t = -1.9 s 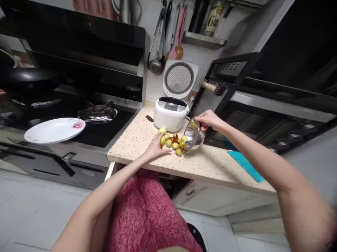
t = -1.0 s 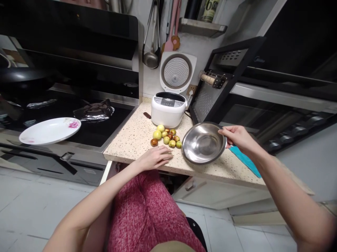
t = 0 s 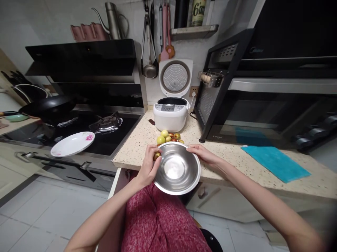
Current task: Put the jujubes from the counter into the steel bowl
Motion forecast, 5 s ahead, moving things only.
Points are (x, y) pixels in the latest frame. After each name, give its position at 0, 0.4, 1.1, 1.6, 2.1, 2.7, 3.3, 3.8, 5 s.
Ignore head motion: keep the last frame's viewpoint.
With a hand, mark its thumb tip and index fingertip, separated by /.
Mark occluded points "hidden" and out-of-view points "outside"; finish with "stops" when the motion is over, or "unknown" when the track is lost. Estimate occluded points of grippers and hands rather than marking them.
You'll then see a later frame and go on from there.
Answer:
brown mottled jujube: (157, 155) (162, 157) (173, 158) (173, 156) (169, 161) stops
yellow-brown jujube: hidden hidden hidden hidden (184, 148) (182, 141) (179, 160) (177, 166) (179, 164)
left hand: (160, 157)/(162, 153) (167, 161)/(161, 146) (158, 170)/(167, 162) (162, 188)/(164, 174) (159, 196)/(159, 184) (157, 188)/(160, 174) (159, 187)/(160, 176) (158, 187)/(158, 178) (156, 192)/(156, 179)
right hand: (185, 149)/(188, 155) (175, 152)/(172, 149) (176, 162)/(169, 158) (178, 146)/(175, 144) (181, 142)/(177, 141) (182, 144)/(179, 139) (180, 165)/(176, 162) (181, 148)/(178, 147) (185, 146)/(181, 140)

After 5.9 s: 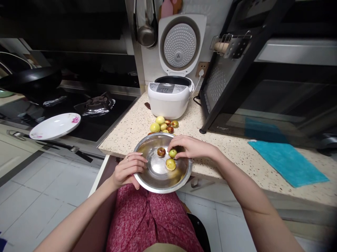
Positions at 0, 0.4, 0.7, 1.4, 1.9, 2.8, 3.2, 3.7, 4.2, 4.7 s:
yellow-brown jujube: (171, 165) (167, 169) (165, 171) (164, 170) (165, 169) (162, 170) stops
green jujube: (173, 153) (169, 158) (171, 158) (172, 158) (171, 157) (169, 162) (167, 164) (170, 167) stops
yellow jujube with brown patches: (175, 124) (175, 124) (175, 124) (175, 125) (177, 125) (172, 152) (172, 155) stops
left hand: (144, 185)/(144, 174) (143, 188)/(146, 174) (141, 191)/(145, 174) (141, 191)/(146, 174) (141, 191)/(146, 173) (145, 181)/(152, 167) (145, 182)/(152, 168) (142, 188)/(151, 167) (140, 188)/(152, 166) (140, 178)/(152, 166)
right hand: (173, 159)/(167, 155) (173, 148)/(169, 145) (179, 128)/(172, 120) (176, 129)/(171, 124) (177, 128)/(172, 125) (173, 156)/(165, 153) (173, 158)/(164, 156) (175, 142)/(168, 143) (175, 134)/(170, 131) (173, 139)/(167, 138)

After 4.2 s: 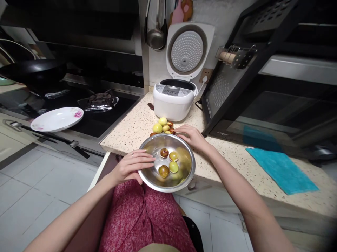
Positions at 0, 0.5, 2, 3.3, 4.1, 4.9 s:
steel bowl: (166, 163) (167, 163) (167, 163) (157, 161) stops
brown mottled jujube: (164, 153) (165, 153) (163, 154) (157, 153) stops
yellow-brown jujube: (164, 171) (164, 171) (162, 170) (155, 168) (155, 168) (151, 166)
green jujube: (174, 167) (174, 167) (172, 169) (164, 167) (165, 166) (161, 169)
yellow jujube with brown patches: (174, 156) (175, 157) (175, 159) (170, 157) (170, 156) (167, 159)
red and yellow mottled jujube: hidden hidden (170, 150) (165, 149) stops
reddish-brown jujube: (172, 131) (172, 131) (172, 131) (172, 131) (174, 131) (171, 153)
left hand: (142, 186)/(155, 165) (143, 176)/(155, 165) (144, 185)/(155, 164) (131, 185)/(140, 165) (131, 183)/(142, 163) (134, 183)/(144, 164)
right hand: (177, 135)/(172, 133) (175, 140)/(170, 139) (174, 151)/(170, 151) (173, 135)/(169, 127) (176, 135)/(171, 129) (172, 153)/(166, 152)

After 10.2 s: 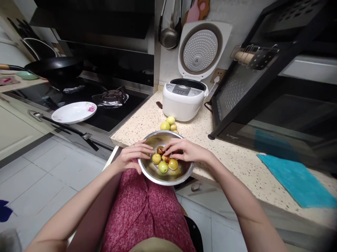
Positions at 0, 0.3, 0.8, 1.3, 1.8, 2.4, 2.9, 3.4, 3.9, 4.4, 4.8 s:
steel bowl: (166, 157) (166, 158) (160, 156) (153, 151) stops
brown mottled jujube: (160, 150) (161, 150) (157, 149) (148, 147) stops
yellow-brown jujube: (156, 159) (156, 159) (152, 157) (147, 157) stops
green jujube: (163, 167) (163, 167) (159, 165) (155, 162) (159, 160) (157, 161) (158, 161) (154, 164) stops
yellow jujube with brown patches: (173, 164) (172, 164) (169, 161) (163, 155) (165, 153) (164, 153) (164, 154) (160, 159) stops
red and yellow mottled jujube: hidden (170, 148) (166, 147) (156, 142) (155, 142) (153, 143) (153, 143) (149, 141) stops
reddish-brown jujube: hidden (177, 155) (172, 153) (163, 147) (163, 146) (161, 146) (161, 145) stops
red-orange jujube: (166, 157) (167, 157) (164, 156) (158, 152) (159, 152) (155, 153) (154, 154) (152, 153) (152, 154) (155, 153) (155, 153)
pale yellow jujube: hidden hidden (176, 132) (175, 133) (177, 129) (167, 146) (168, 145) (164, 148) stops
left hand: (141, 175)/(151, 159) (140, 176)/(150, 159) (136, 176)/(145, 158) (135, 179)/(138, 160) (144, 177)/(149, 161) (143, 176)/(150, 161) (145, 176)/(151, 163) (144, 176)/(150, 163) stops
right hand: (169, 157)/(162, 158) (175, 136)/(169, 136) (183, 127)/(178, 127) (175, 135)/(172, 132) (177, 134)/(174, 128) (166, 151)/(162, 144) (167, 148)/(162, 143) (168, 149)/(162, 151) (172, 137)/(167, 135) (180, 130)/(173, 126) (177, 133)/(173, 130)

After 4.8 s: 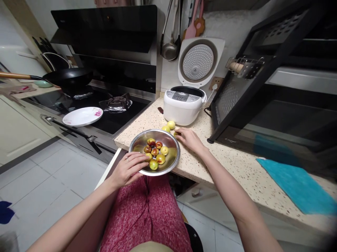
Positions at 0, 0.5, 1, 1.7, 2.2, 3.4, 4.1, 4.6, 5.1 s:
steel bowl: (154, 152) (154, 152) (155, 152) (155, 152) (154, 152) (148, 149) (147, 142) stops
yellow-brown jujube: (148, 157) (149, 157) (148, 156) (148, 156) (147, 156) (140, 153) (143, 147) hidden hidden
green jujube: (153, 165) (154, 165) (153, 164) (153, 164) (152, 165) (143, 161) (148, 153) (152, 150) hidden
yellow jujube with brown patches: (161, 159) (161, 159) (160, 159) (160, 159) (160, 162) (152, 159) (155, 149) (157, 146) hidden
red and yellow mottled jujube: (151, 142) (151, 142) (151, 142) (149, 142) (149, 142) (148, 140) (144, 135) (141, 135) hidden
reddish-brown jujube: (158, 145) (158, 145) (158, 145) (157, 146) (155, 148) (151, 147) (149, 140) (148, 138) hidden
red-orange jujube: (155, 152) (155, 152) (154, 152) (154, 152) (155, 155) (149, 153) (149, 145) hidden hidden
pale yellow jujube: (164, 150) (164, 151) (163, 150) (164, 151) (164, 153) (159, 153) (158, 142) (157, 139) hidden
yellow jujube with a brown spot: (175, 133) (177, 130) (167, 143) (163, 142) (162, 145) (159, 144) (155, 136) (152, 134) hidden
large yellow-green jujube: (166, 130) (166, 130) (166, 130) (166, 130) (166, 130) hidden (177, 132) (174, 126) (148, 138)
left hand: (143, 174)/(150, 164) (143, 174)/(149, 164) (143, 174)/(149, 164) (143, 173)/(149, 163) (143, 174)/(149, 163) (128, 165)/(137, 154) (138, 158)/(144, 149) (149, 157)/(152, 147) (139, 156)/(145, 145)
right hand: (177, 137)/(173, 134) (176, 135)/(176, 129) (168, 146)/(164, 141) (169, 144)/(162, 142) (169, 143)/(162, 142) (173, 137)/(168, 131) (177, 137)/(172, 129) (173, 132)/(171, 123) (150, 144)/(141, 136)

